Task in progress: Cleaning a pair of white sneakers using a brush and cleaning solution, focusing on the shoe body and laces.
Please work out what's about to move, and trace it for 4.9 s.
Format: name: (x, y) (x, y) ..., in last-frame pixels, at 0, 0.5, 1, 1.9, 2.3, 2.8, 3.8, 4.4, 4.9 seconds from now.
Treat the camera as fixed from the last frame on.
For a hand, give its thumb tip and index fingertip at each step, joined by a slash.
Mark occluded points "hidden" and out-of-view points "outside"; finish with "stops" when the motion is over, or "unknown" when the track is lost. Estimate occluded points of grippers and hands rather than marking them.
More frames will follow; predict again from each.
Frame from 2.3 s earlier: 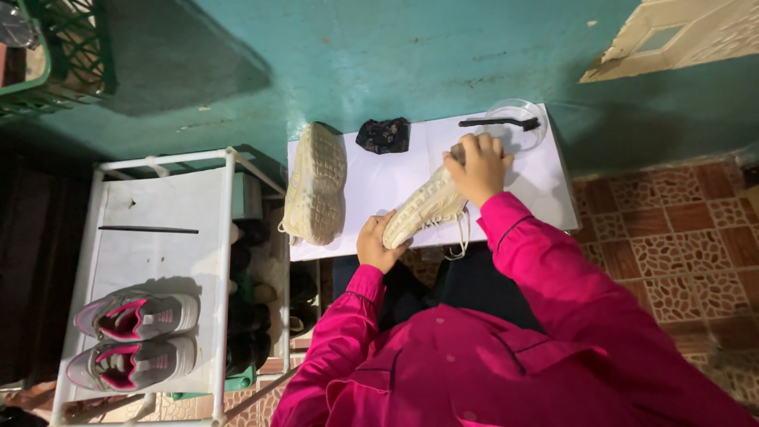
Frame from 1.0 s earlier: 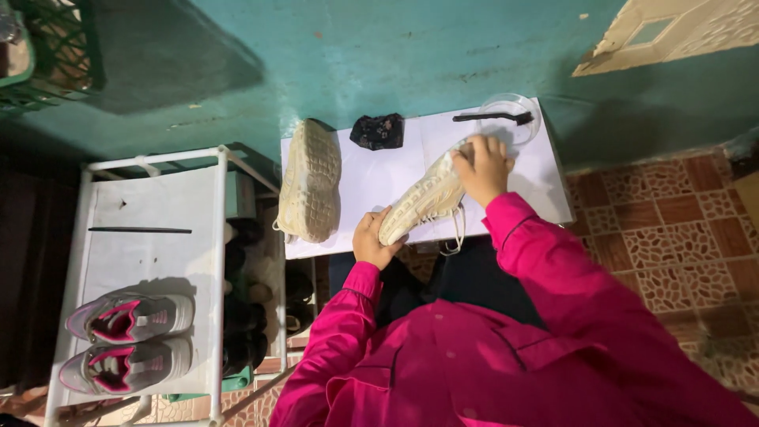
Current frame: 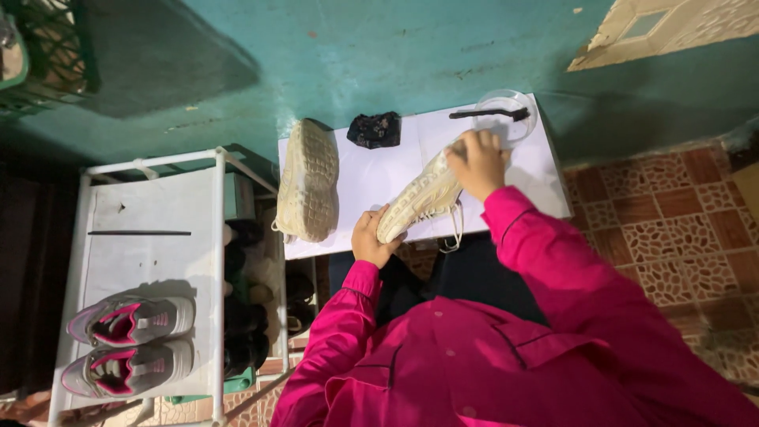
small block scrub brush: (467, 151) (457, 159) (450, 165) (445, 172) (446, 171) (456, 156) (445, 162) (447, 159) (465, 144)
right hand: (448, 154)/(461, 144) (439, 167)/(450, 154) (432, 174)/(444, 163) (430, 171)/(443, 161) (428, 178)/(440, 165) (438, 164)/(451, 152) (423, 173)/(435, 159) (428, 167)/(441, 156) (444, 151)/(459, 141)

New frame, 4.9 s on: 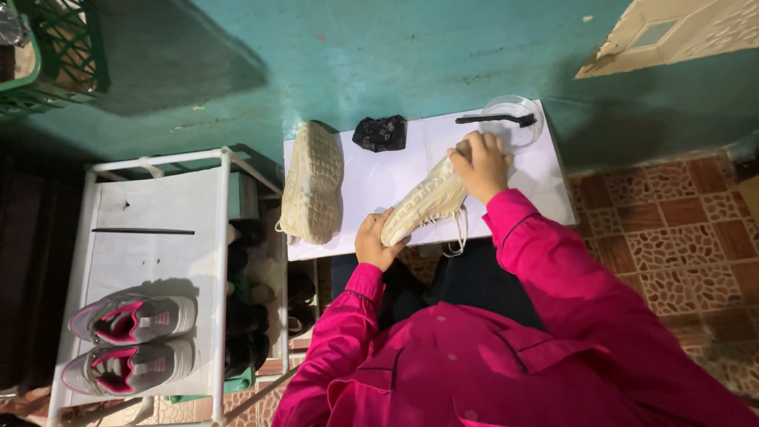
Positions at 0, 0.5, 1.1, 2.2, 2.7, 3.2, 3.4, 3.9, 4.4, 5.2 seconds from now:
small block scrub brush: (471, 148) (456, 160) (444, 176) (473, 154) (452, 182) (471, 157) (435, 195) (445, 180) (452, 167) (421, 201)
right hand: (450, 154)/(466, 145) (436, 167)/(448, 158) (424, 185)/(436, 173) (452, 160)/(470, 146) (430, 191)/(446, 178) (452, 164)/(469, 152) (414, 208)/(425, 193) (417, 195)/(430, 165) (454, 182)/(448, 151) (414, 214)/(395, 211)

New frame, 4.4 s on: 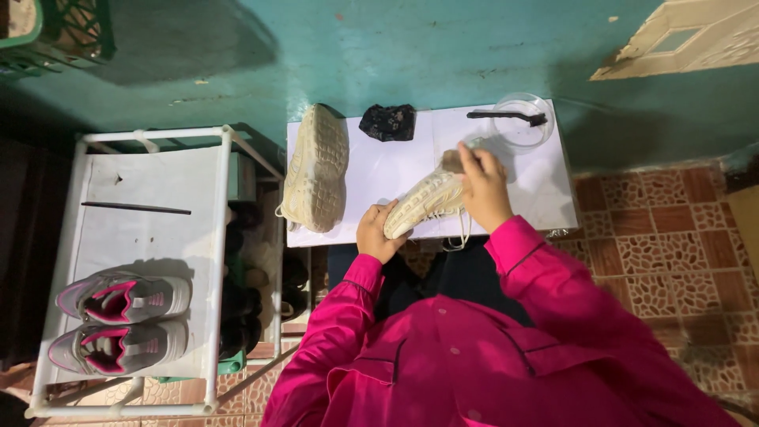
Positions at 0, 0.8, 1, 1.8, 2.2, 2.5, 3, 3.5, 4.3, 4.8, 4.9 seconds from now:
cream-white sneaker: (436, 192) (447, 181) (435, 195) (438, 190) (449, 184) (452, 184) (455, 179) (433, 177) (409, 173) (435, 184) (438, 182)
small block scrub brush: (463, 163) (429, 196) (446, 174) (466, 181) (548, 157) (503, 159) (445, 213) (533, 221) (529, 215) (524, 224) (526, 226)
left hand: (410, 232)/(396, 199) (409, 233)/(397, 200) (410, 231)/(396, 199) (409, 230)/(396, 199) (410, 231)/(397, 200) (411, 230)/(398, 199) (407, 230)/(395, 201) (390, 221)/(383, 210) (367, 250)/(392, 245) (397, 229)/(398, 230) (402, 223)/(403, 229)
right hand: (463, 178)/(460, 145) (421, 208)/(403, 203) (452, 184)/(434, 160) (464, 185)/(456, 176) (542, 164)/(563, 141) (498, 169)/(512, 145) (445, 219)/(441, 200) (526, 230)/(545, 212) (516, 224)/(536, 206) (516, 231)/(536, 214) (516, 232)/(537, 216)

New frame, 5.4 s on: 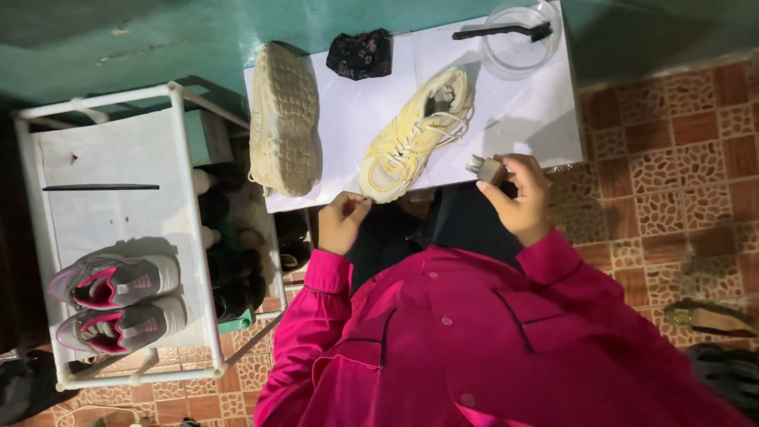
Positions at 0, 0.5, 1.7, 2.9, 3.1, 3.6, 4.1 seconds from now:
cream-white sneaker: (415, 134) (428, 134) (424, 134) (399, 141) stops
small block scrub brush: (490, 171) (494, 182) (504, 183) (490, 138) (484, 137) (470, 141) (460, 165)
left hand: (369, 201)/(365, 201) (438, 118)/(449, 102) (432, 150)/(433, 128) (430, 161)/(432, 161) (430, 162)/(428, 161) (431, 165)/(427, 160) (426, 167)/(425, 158)
right hand: (481, 179)/(499, 155) (484, 191)/(505, 169) (494, 196)/(517, 175) (486, 146)/(496, 121) (485, 144)/(491, 120) (474, 147)/(473, 121) (458, 175)/(463, 149)

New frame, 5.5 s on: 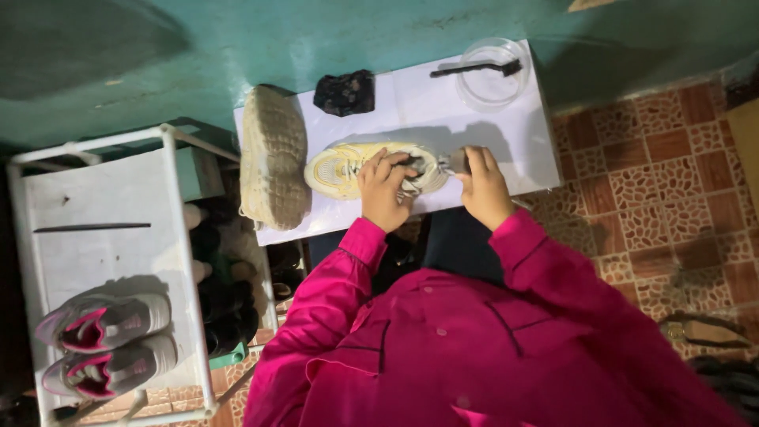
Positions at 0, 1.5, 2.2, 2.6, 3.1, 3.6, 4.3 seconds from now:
small block scrub brush: (454, 163) (459, 167) (461, 174) (462, 168) (461, 164) (444, 166) (437, 135)
left hand: (406, 196)/(411, 178) (381, 199)/(380, 139) (391, 188)/(392, 140) (392, 185)/(391, 142) (396, 186)/(391, 143) (402, 185)/(392, 139) (409, 179)/(390, 134)
right hand: (459, 173)/(463, 147) (460, 180)/(463, 147) (446, 205)/(455, 157) (446, 197)/(464, 150) (442, 188)/(468, 145) (427, 194)/(449, 149) (420, 157)/(447, 91)

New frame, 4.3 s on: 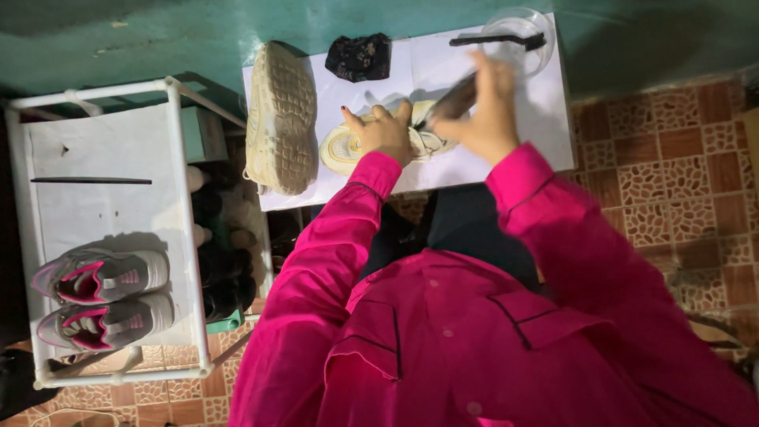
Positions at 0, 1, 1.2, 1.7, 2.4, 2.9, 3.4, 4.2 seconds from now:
small block scrub brush: (454, 101) (484, 117) (471, 138) (467, 143) (481, 121) (477, 138) stops
left hand: (420, 150)/(403, 101) (409, 152)/(404, 107) (411, 152)/(406, 106) (409, 157)/(402, 111) (412, 153)/(405, 106) (409, 153)/(406, 107) (366, 146)/(343, 115) (357, 155)/(340, 133)
right hand: (434, 124)/(468, 54) (471, 149)/(496, 88) (463, 173)/(461, 115) (458, 178)/(461, 118) (467, 159)/(487, 91) (462, 168)/(487, 110) (457, 168)/(481, 117) (454, 165)/(481, 125)

